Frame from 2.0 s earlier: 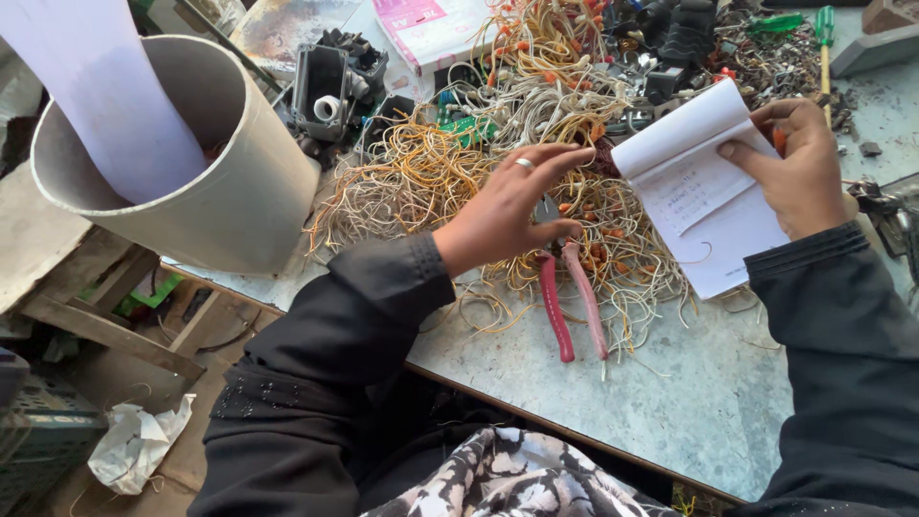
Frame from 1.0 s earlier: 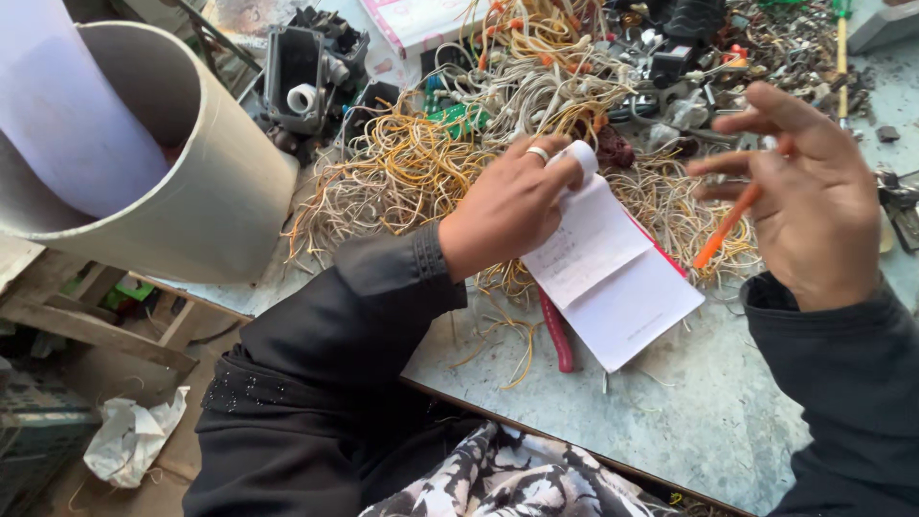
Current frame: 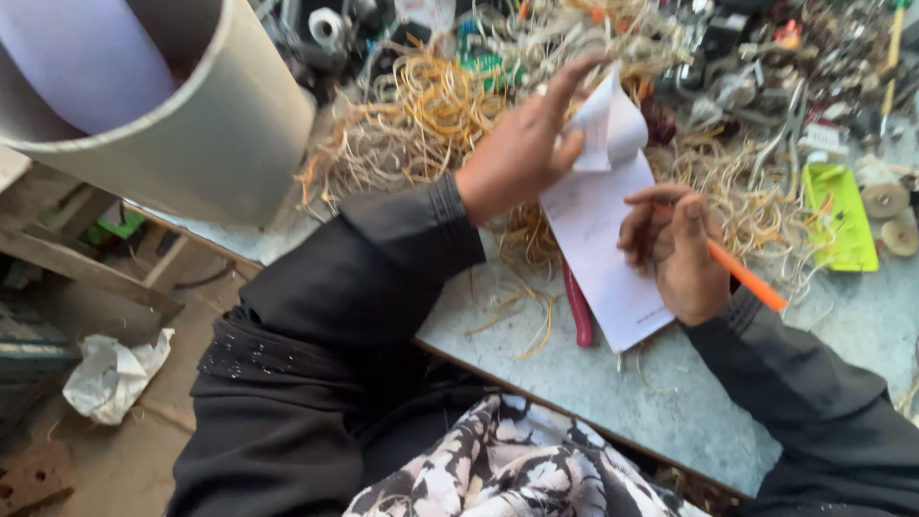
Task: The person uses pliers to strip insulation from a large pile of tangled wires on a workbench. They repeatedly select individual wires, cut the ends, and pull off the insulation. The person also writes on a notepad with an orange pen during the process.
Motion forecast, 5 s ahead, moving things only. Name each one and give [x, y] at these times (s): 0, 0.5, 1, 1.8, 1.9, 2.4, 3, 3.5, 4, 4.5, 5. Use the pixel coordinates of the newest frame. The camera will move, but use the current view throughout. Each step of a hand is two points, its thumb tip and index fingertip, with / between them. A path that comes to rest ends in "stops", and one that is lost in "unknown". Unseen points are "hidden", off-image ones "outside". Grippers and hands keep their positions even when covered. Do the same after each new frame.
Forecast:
white notepad: [609, 237] [607, 241] [622, 210] [618, 209] stops
orange pen: [729, 264] [687, 266] [665, 268] [659, 267] [659, 267] [662, 264] [661, 266] [659, 265] [662, 263] [665, 252] [682, 250]
left hand: [575, 140]/[593, 85] [576, 204]/[592, 114] [576, 220]/[592, 110] [574, 218]/[594, 111] [574, 218]/[593, 111] [575, 219]/[591, 110] [573, 216]/[589, 110] [572, 219]/[587, 112] [573, 219]/[587, 111] [574, 219]/[588, 111] [587, 178]/[576, 61]
right hand: [697, 203]/[639, 202] [626, 231]/[625, 212] [590, 259]/[598, 250] [587, 259]/[591, 248] [588, 259]/[592, 249] [590, 257]/[597, 247] [589, 256]/[594, 246] [586, 254]/[593, 243] [587, 252]/[595, 243] [591, 245]/[598, 237] [604, 250]/[606, 240]

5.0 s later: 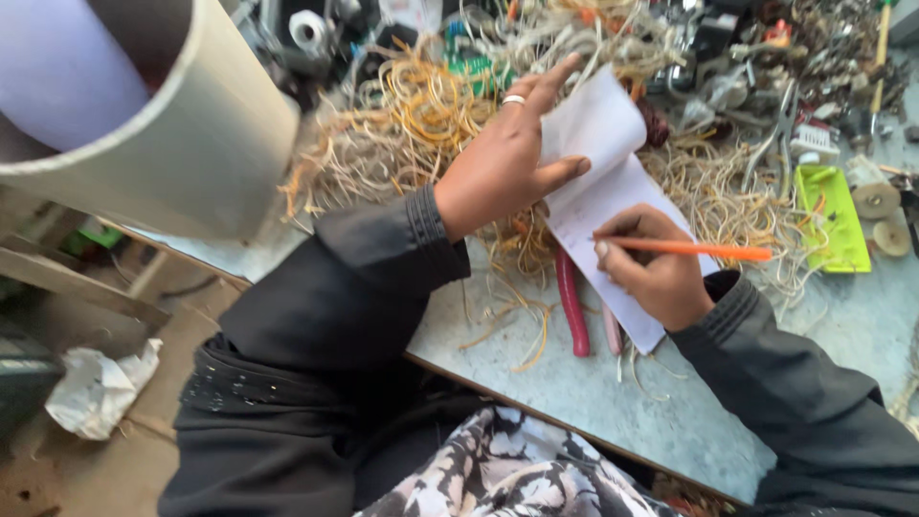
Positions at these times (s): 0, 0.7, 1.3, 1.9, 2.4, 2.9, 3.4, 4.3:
white notepad: [615, 201] [635, 204] [649, 218] [663, 217] [656, 215] [651, 212] [647, 214] [641, 214]
orange pen: [682, 247] [677, 261] [654, 296] [648, 325] [652, 299] [623, 295] [601, 298] [605, 295]
left hand: [584, 174]/[571, 51] [599, 185]/[586, 138] [592, 186]/[612, 100] [583, 191]/[608, 108] [588, 188]/[593, 134] [591, 188]/[598, 115] stops
right hand: [601, 248]/[604, 237] [607, 238]/[590, 231] [592, 259]/[579, 244] [585, 274]/[580, 260] [596, 252]/[591, 230] [595, 250]/[585, 228] stops

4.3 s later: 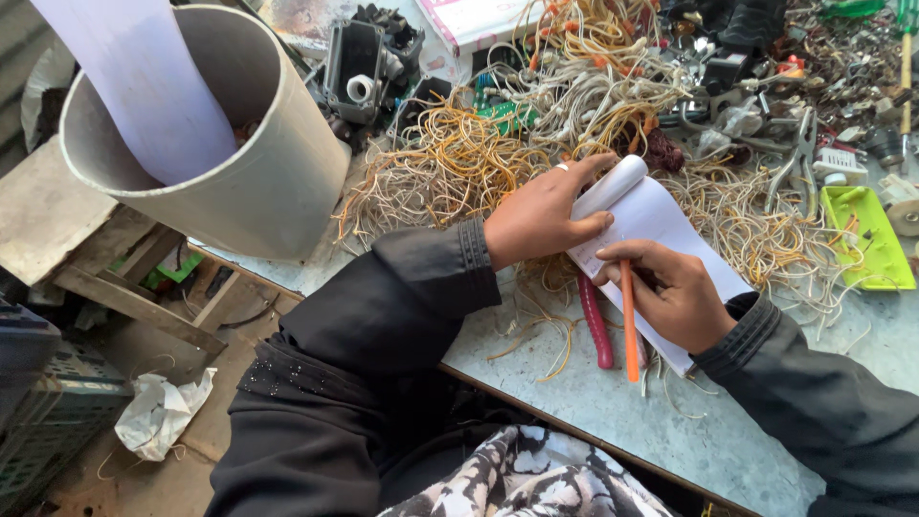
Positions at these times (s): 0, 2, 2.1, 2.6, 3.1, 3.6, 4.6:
white notepad: [655, 237] [799, 190] [822, 209] stops
orange pen: [629, 319] hidden [818, 261] [818, 261] hidden hidden hidden
pink-handled pliers: [595, 312] [595, 312] [595, 312] [607, 271] [647, 225] [660, 226] [650, 235]
short wire with orange connector: hidden hidden hidden hidden [564, 127] [586, 121] [603, 163]
left hand: [606, 219]/[610, 152] [578, 229]/[579, 208] [560, 240]/[571, 214] [539, 249]/[542, 241] [567, 134]/[567, 121] [580, 139]/[583, 116] [596, 182]/[599, 153]
right hand: [618, 274]/[604, 255] [788, 193]/[792, 180] [666, 253]/[671, 240] [627, 288]/[644, 268] [683, 233]/[691, 210] [655, 246]/[654, 222] [634, 245]/[618, 256]

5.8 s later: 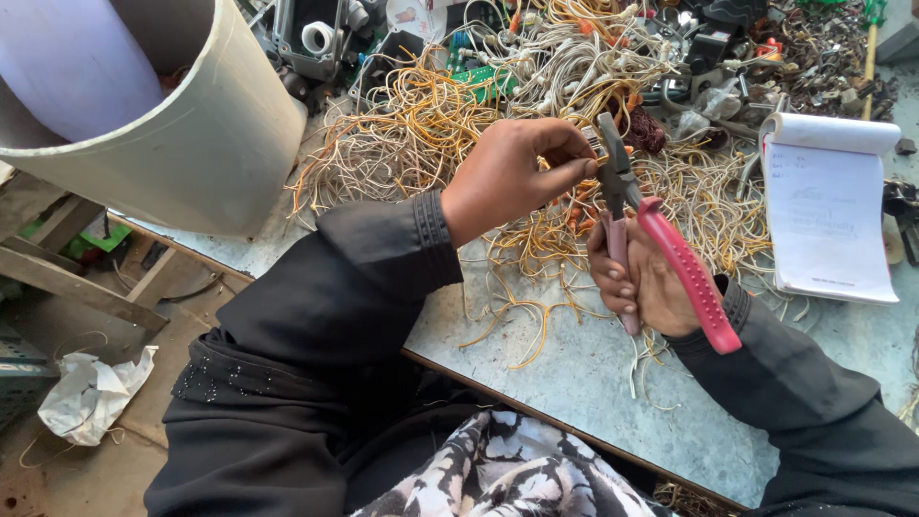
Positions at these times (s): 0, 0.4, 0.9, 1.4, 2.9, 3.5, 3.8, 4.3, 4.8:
pink-handled pliers: [632, 217] [641, 212] [639, 219] [636, 221] [616, 219] [620, 217] [625, 216] [625, 221] [607, 228]
short wire with orange connector: [597, 162] [606, 155] [604, 167] [610, 155] [589, 138] [587, 147] [591, 141] [592, 149] [593, 151]
left hand: [591, 167]/[589, 156] [598, 169]/[585, 156] [600, 175]/[596, 159] [605, 172]/[599, 153] [596, 165]/[564, 161] [594, 169]/[562, 159] [588, 163]/[564, 145] [580, 165]/[619, 113] [581, 170]/[615, 142]
right hand: [650, 224]/[595, 244] [729, 191]/[609, 247] [730, 205]/[620, 259] [716, 202]/[628, 263] [661, 236]/[588, 237] [654, 216]/[593, 243] [730, 185]/[592, 239] [690, 226]/[602, 250] [655, 260]/[589, 251]

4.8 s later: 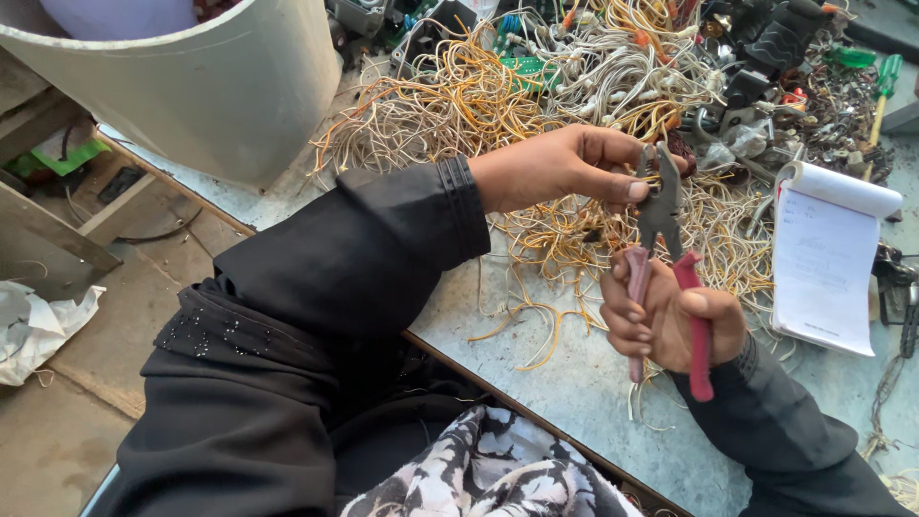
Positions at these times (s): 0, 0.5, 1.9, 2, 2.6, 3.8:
pink-handled pliers: [661, 258] [645, 264] [644, 264] [642, 266] [636, 267] [633, 269]
left hand: [640, 195]/[671, 174] [635, 202]/[668, 171] [595, 179]/[619, 149] [589, 218]/[613, 178] [502, 14]/[471, 45] [567, 86]/[567, 71]
right hand: [695, 299]/[620, 276] [646, 285]/[586, 272] [642, 269]/[585, 242] [641, 270]/[585, 244] [633, 271]/[579, 247] [628, 273]/[578, 251]

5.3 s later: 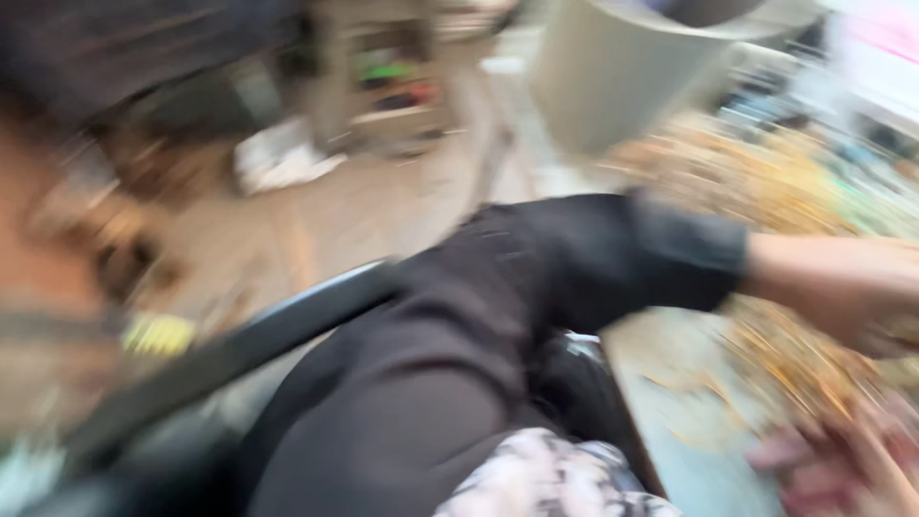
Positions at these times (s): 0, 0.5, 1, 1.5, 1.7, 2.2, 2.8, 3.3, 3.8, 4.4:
pink-handled pliers: hidden [751, 278] [733, 284] [703, 295] [709, 296] [696, 295] [690, 298] [696, 298] [705, 301] [719, 306]
short wire with orange connector: hidden hidden [735, 189] [746, 178] [743, 175] [752, 190] [718, 224] [713, 235] [722, 233] [722, 238]
right hand: [847, 410]/[817, 400] [714, 288]/[708, 270] [709, 300]/[684, 256] [683, 323]/[670, 268] [686, 324]/[679, 273] [689, 325]/[682, 283] [685, 327]/[670, 294] [692, 327]/[664, 290] [702, 327]/[671, 276] [701, 319]/[684, 334]

